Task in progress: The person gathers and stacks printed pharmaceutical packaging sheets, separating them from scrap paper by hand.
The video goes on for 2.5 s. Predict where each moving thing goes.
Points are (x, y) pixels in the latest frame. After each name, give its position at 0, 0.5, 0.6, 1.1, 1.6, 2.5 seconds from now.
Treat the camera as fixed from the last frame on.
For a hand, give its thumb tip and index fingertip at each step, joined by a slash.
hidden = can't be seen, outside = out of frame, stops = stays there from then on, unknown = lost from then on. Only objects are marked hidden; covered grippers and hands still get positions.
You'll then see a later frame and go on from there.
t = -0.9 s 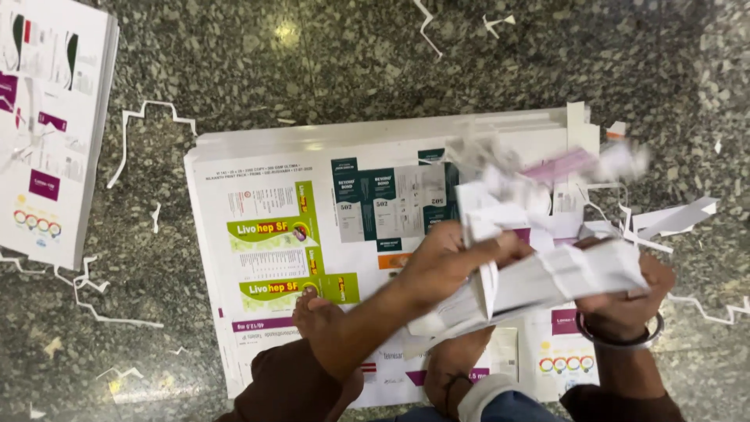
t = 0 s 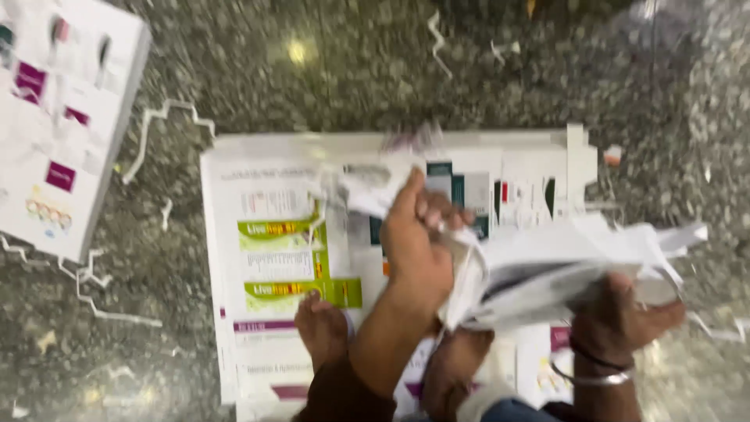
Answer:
stack of white die-cut carton blanks: (557, 275) (583, 288) (582, 268) (595, 253) (610, 253) (633, 279)
bunch of white scrap paper trimmings: (387, 190) (432, 192) (406, 192) (370, 198) (350, 152) hidden
left hand: (417, 171)/(418, 213) (484, 252)/(542, 263) (456, 224)/(493, 269) (308, 165)/(333, 193) (403, 224)/(403, 257) (366, 298)/(359, 283)
right hand: (621, 283)/(672, 267) (627, 277)/(656, 250) (634, 279)/(656, 250) (663, 295)/(658, 250) (655, 282)/(682, 256) (672, 298)/(706, 278)

